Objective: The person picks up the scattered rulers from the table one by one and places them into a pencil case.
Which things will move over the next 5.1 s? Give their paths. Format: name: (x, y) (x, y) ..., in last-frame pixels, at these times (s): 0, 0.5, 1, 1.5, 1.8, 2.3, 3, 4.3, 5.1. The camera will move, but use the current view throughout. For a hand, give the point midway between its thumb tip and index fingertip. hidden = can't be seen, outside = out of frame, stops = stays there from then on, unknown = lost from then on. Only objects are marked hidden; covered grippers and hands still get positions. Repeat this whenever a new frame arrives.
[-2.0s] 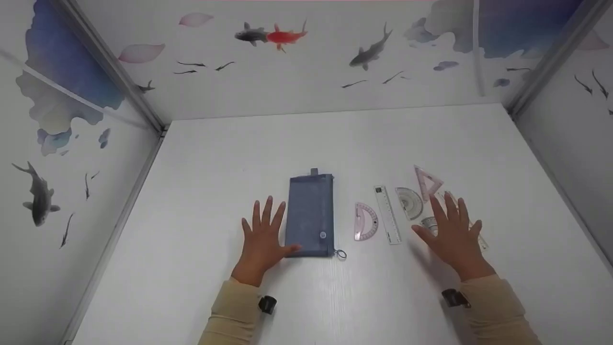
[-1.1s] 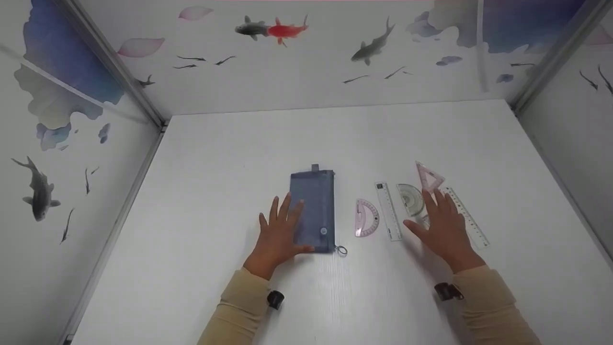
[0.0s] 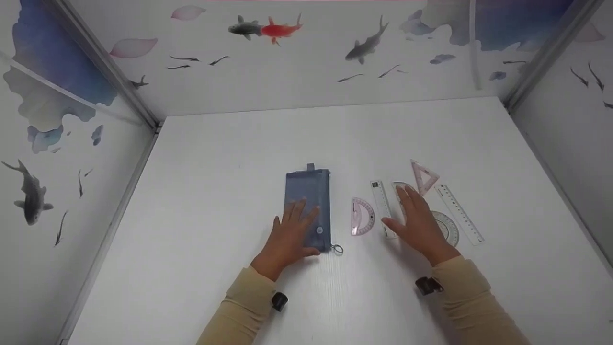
left hand: (324, 230) (331, 234) (333, 236) (334, 238) (333, 237) stops
right hand: (393, 204) (385, 202) (379, 202) (372, 205) (370, 207) (370, 207) (367, 211) (363, 217) (362, 214)

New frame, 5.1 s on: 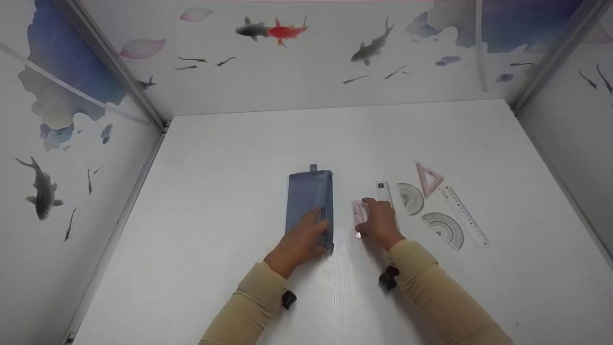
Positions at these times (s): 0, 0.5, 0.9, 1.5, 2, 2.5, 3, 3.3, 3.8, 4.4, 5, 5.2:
pink protractor: (361, 217) (360, 215) (360, 214) (360, 213) (357, 213) (350, 212) (343, 211) (339, 210) (339, 208) hidden hidden hidden
right hand: (365, 215) (367, 213) (371, 211) (372, 210) (367, 209) (360, 208) (350, 209) (346, 208) (344, 209) (338, 210) (341, 210) (344, 209)

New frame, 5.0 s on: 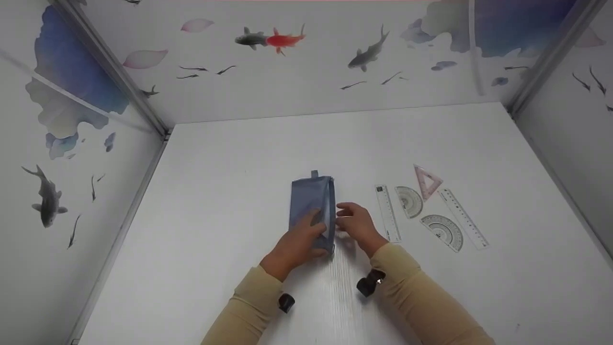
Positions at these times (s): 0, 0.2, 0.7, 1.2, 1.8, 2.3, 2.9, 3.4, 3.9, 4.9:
right hand: (340, 214) (343, 213) (349, 210) (353, 209) (362, 214) (369, 215) (380, 215) (388, 216) (392, 218) (392, 220)

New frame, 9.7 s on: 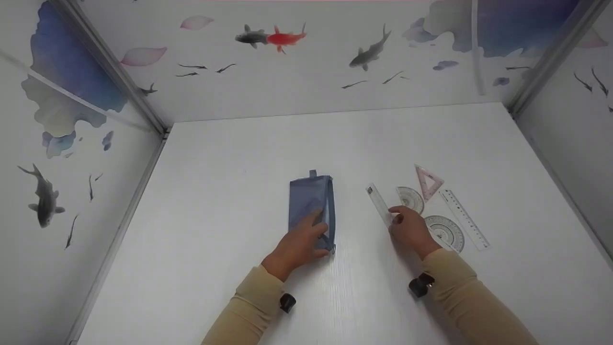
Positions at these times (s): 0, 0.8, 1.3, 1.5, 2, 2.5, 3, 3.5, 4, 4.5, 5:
clear ruler with black logo: (382, 208) (375, 208) (367, 208) (361, 208) (350, 209) (343, 209) (339, 209) (336, 212) (334, 216) hidden hidden
right hand: (395, 219) (386, 219) (377, 217) (373, 217) (361, 219) (353, 220) (348, 218) (344, 216) (341, 216) (338, 217) (336, 218)

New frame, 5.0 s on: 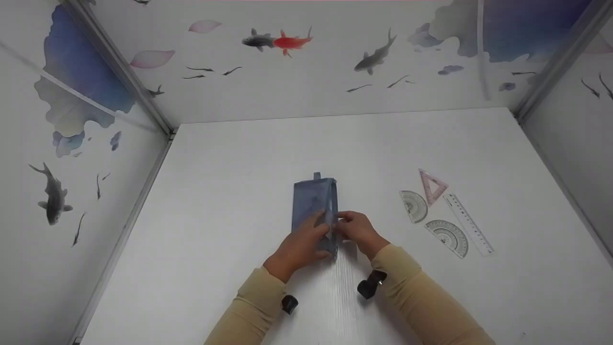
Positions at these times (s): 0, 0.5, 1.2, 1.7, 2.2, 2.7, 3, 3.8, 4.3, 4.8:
right hand: (339, 220) (338, 220) (347, 220) (355, 222) (368, 224) (377, 224) (383, 224) (404, 224) (419, 222) (433, 225)

